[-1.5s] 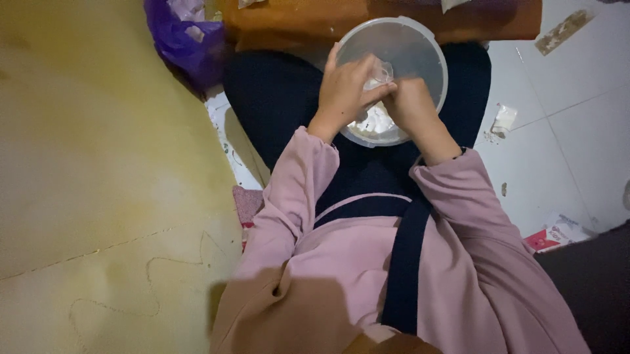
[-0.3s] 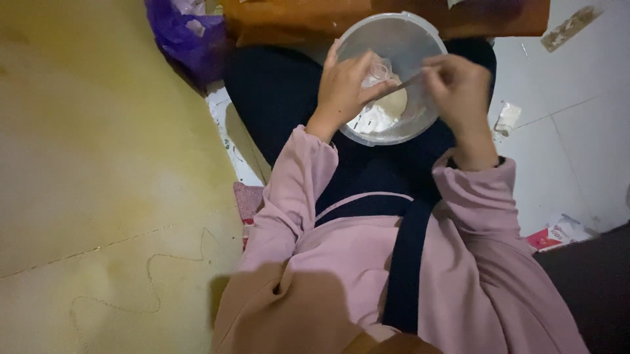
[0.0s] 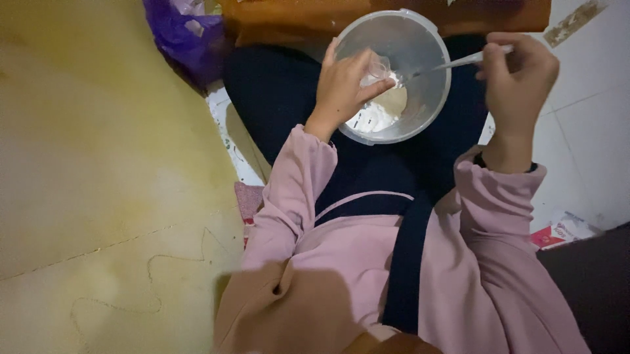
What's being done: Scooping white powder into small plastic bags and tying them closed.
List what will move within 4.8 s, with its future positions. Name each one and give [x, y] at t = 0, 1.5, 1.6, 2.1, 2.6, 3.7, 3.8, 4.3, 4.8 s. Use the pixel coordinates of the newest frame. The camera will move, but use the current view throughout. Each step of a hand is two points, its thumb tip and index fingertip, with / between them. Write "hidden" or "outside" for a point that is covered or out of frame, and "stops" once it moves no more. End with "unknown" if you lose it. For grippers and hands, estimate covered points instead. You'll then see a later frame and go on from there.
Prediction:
translucent round plastic tub: [389, 77] [389, 77] [389, 77] [389, 77] [389, 77] [347, 108] [341, 109] [348, 107] [362, 100]
long metal spoon: [453, 64] [464, 51] [460, 54] [434, 79] [435, 70] [369, 104] [361, 107] [380, 102] [358, 90]
small clear plastic bag: [376, 71] [377, 73] [376, 72] [375, 73] [374, 68] [283, 126] [284, 127] [317, 124] [341, 113]
left hand: [394, 78]/[374, 72] [389, 82]/[373, 75] [391, 79]/[374, 73] [389, 79]/[375, 67] [387, 75]/[371, 68] [314, 124]/[300, 120] [311, 121]/[296, 120] [344, 126]/[318, 111] [363, 118]/[342, 97]
right hand: [492, 43]/[492, 32] [526, 27]/[527, 22] [516, 32]/[516, 24] [450, 71]/[458, 76] [470, 58]/[476, 53] [408, 82]/[411, 83] [394, 84]/[398, 86] [395, 89]/[403, 93] [370, 87]/[379, 86]

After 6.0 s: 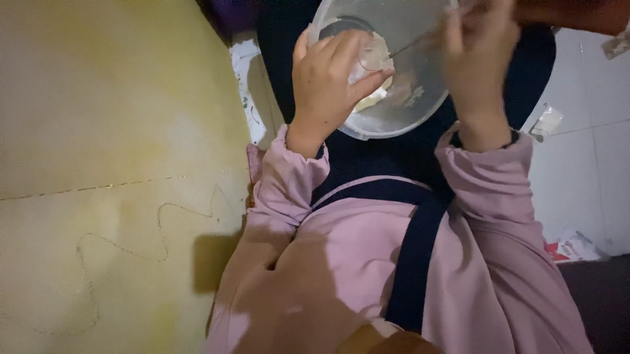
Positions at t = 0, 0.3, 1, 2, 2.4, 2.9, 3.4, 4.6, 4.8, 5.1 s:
long metal spoon: [418, 41] [465, 20] [455, 24] [408, 76] [376, 85] [371, 92] [370, 95] [484, 29] stops
left hand: [390, 70]/[367, 40] [391, 72]/[368, 49] [388, 73]/[372, 54] [374, 62]/[363, 45] [376, 66]/[357, 52] [385, 69]/[360, 55] [386, 70]/[363, 53] [381, 70]/[360, 54] [381, 71]/[357, 58] [381, 69]/[359, 59]
right hand: [450, 7]/outside outside outside [430, 64]/[440, 55] [387, 74]/[389, 72] [384, 78]/[385, 73] [384, 86]/[382, 79] [548, 1]/outside [545, 11]/outside [551, 3]/outside

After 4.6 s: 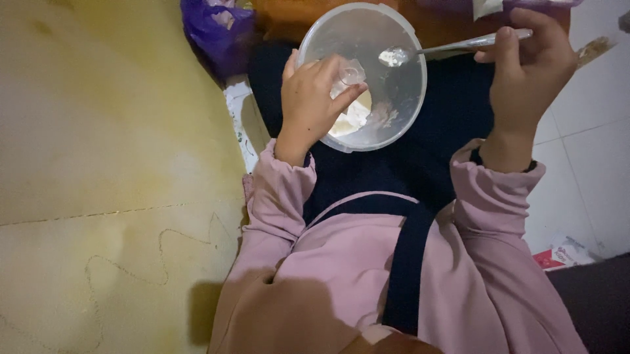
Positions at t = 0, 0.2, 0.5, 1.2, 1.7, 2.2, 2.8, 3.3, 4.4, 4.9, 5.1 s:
long metal spoon: [453, 46] [456, 48] [457, 46] [463, 51] [465, 39] [401, 85] [403, 87] [392, 84] [401, 87] [390, 89] [386, 90]
left hand: [365, 85]/[345, 71] [364, 86]/[342, 75] [364, 84]/[344, 76] [365, 87]/[345, 75] [368, 88]/[347, 77] [366, 86]/[347, 74] [360, 89]/[344, 79] [360, 82]/[343, 65] [367, 86]/[346, 71] [377, 94]/[349, 66] [375, 94]/[347, 72]
right hand: [504, 21]/[516, 11] [503, 30]/[512, 16] [508, 23]/[517, 13] [514, 29]/[522, 17] [531, 8]/outside [424, 74]/[436, 87] [428, 84]/[437, 93] [425, 78]/[433, 87] [433, 74]/[433, 56] [370, 90]/[367, 80] [367, 93]/[367, 88]

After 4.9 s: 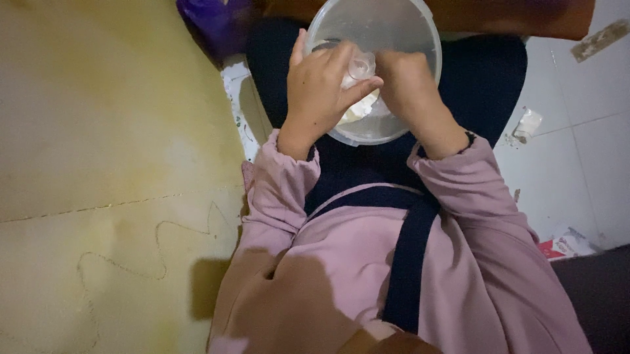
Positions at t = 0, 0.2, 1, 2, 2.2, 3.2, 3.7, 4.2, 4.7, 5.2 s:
long metal spoon: [398, 76] [394, 76] [378, 79] [470, 36] [471, 28] [422, 65] [467, 31] [368, 83] [356, 100] [362, 88]
left hand: [385, 82]/[355, 51] [383, 81]/[352, 58] [376, 82]/[349, 62] [375, 83]/[350, 61] [382, 76]/[353, 63] [378, 68]/[356, 58] [372, 61]/[353, 55] [374, 68]/[350, 59] stops
right hand: [377, 77]/[374, 66] [373, 80]/[374, 75] [386, 72]/[384, 62] [533, 5]/[540, 1] outside [444, 61]/[452, 69] [512, 17]/[524, 21] [388, 81]/[384, 76] [365, 95]/[358, 88] [377, 79]/[374, 74]

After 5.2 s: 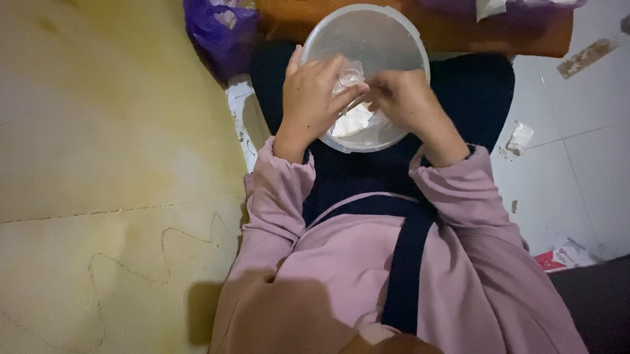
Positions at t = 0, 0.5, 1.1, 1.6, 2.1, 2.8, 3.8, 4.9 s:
long metal spoon: [356, 101] [422, 63] [458, 55] [457, 56] [453, 51] [420, 81] hidden [345, 120]
right hand: [371, 93]/[368, 88] [455, 42]/[457, 33] [495, 34]/[501, 33] [497, 36]/[502, 30] [513, 27]/[520, 27] [450, 79]/[456, 95] [365, 105]/[359, 94] [360, 116]/[352, 109]

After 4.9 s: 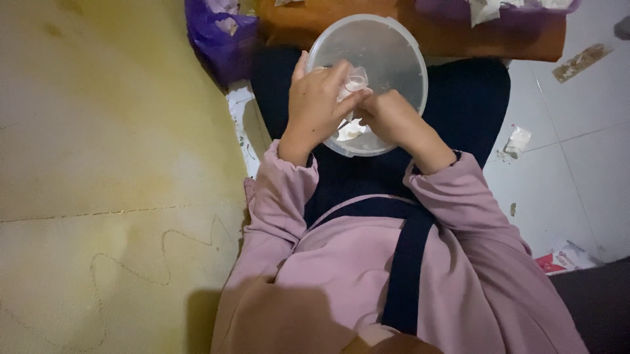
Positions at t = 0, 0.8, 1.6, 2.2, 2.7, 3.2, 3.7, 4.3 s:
long metal spoon: [346, 122] [407, 78] [450, 55] [409, 83] [411, 78] [364, 113] [357, 119] [358, 113]
left hand: [369, 90]/[349, 77] [367, 90]/[345, 78] [369, 93]/[347, 79] [369, 91]/[349, 78] [360, 81]/[350, 68] [363, 90]/[344, 72] stops
right hand: [361, 118]/[353, 111] [432, 68]/[433, 59] [511, 31]/[516, 24] [435, 78]/[441, 91] [436, 67]/[437, 69] [370, 104]/[373, 100] [363, 113]/[362, 109] [376, 106]/[370, 103]

